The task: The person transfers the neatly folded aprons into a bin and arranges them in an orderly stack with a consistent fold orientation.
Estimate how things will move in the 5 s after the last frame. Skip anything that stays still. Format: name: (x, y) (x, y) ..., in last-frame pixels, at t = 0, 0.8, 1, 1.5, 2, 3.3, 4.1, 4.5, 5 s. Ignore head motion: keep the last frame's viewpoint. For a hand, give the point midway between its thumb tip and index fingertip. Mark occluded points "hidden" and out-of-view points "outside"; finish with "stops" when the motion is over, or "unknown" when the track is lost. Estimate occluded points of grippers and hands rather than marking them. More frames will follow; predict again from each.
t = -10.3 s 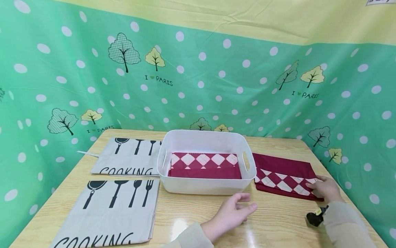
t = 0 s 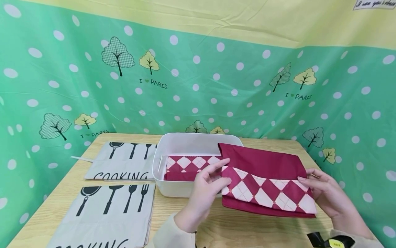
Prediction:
folded maroon apron with argyle band: (266, 182) (253, 177) (250, 176) (242, 174) (232, 172) (209, 168) (207, 161) (206, 157) (206, 154)
left hand: (229, 170) (213, 163) (211, 161) (201, 159) (191, 157) (168, 155) (166, 149) (165, 146) (166, 142)
right hand: (303, 178) (292, 173) (290, 173) (281, 170) (271, 167) (246, 160) (242, 151) (240, 148) (239, 145)

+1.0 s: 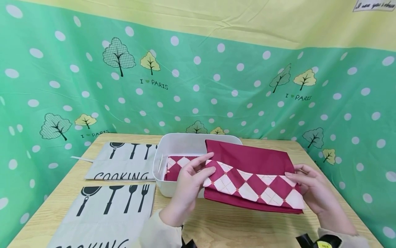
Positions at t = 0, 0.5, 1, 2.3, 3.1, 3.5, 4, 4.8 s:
folded maroon apron with argyle band: (251, 176) (243, 174) (233, 172) (210, 168) (207, 161) (206, 157) (206, 154) (204, 157)
left hand: (212, 162) (202, 159) (191, 157) (169, 155) (166, 149) (165, 146) (166, 143) (166, 148)
right hand: (290, 174) (281, 170) (271, 168) (247, 160) (243, 151) (241, 148) (239, 145) (237, 149)

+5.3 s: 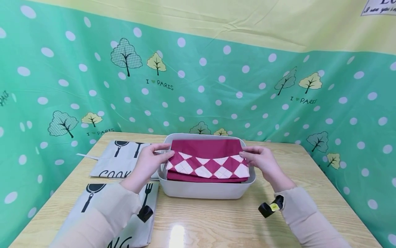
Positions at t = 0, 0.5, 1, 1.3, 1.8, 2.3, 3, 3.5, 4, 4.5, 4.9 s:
folded maroon apron with argyle band: (207, 161) (204, 169) stops
left hand: (168, 148) (167, 149) (166, 148) (165, 148) (165, 148) (162, 152) (158, 162) (154, 170) (150, 175) (147, 181) (145, 185)
right hand: (240, 151) (242, 151) (241, 150) (241, 149) (238, 150) (232, 154) (226, 163) (219, 171) (214, 175) (210, 179) (206, 184)

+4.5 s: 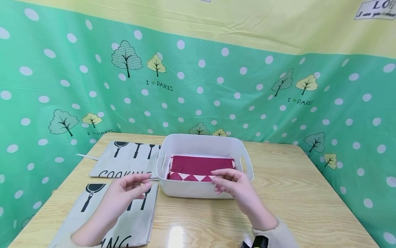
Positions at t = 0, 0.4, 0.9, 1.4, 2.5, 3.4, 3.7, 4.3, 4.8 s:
left hand: (147, 180) (145, 184) (139, 187) (131, 190) (112, 191) (92, 190) (86, 190) (80, 193) (75, 195)
right hand: (209, 178) (205, 182) (200, 190) (193, 197) (177, 204) (163, 207) (158, 208) (153, 208) (152, 208)

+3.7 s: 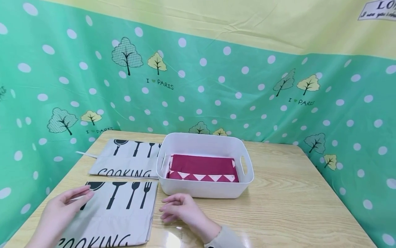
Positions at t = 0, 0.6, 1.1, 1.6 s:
left hand: (85, 189) (79, 191) (74, 193) (74, 197)

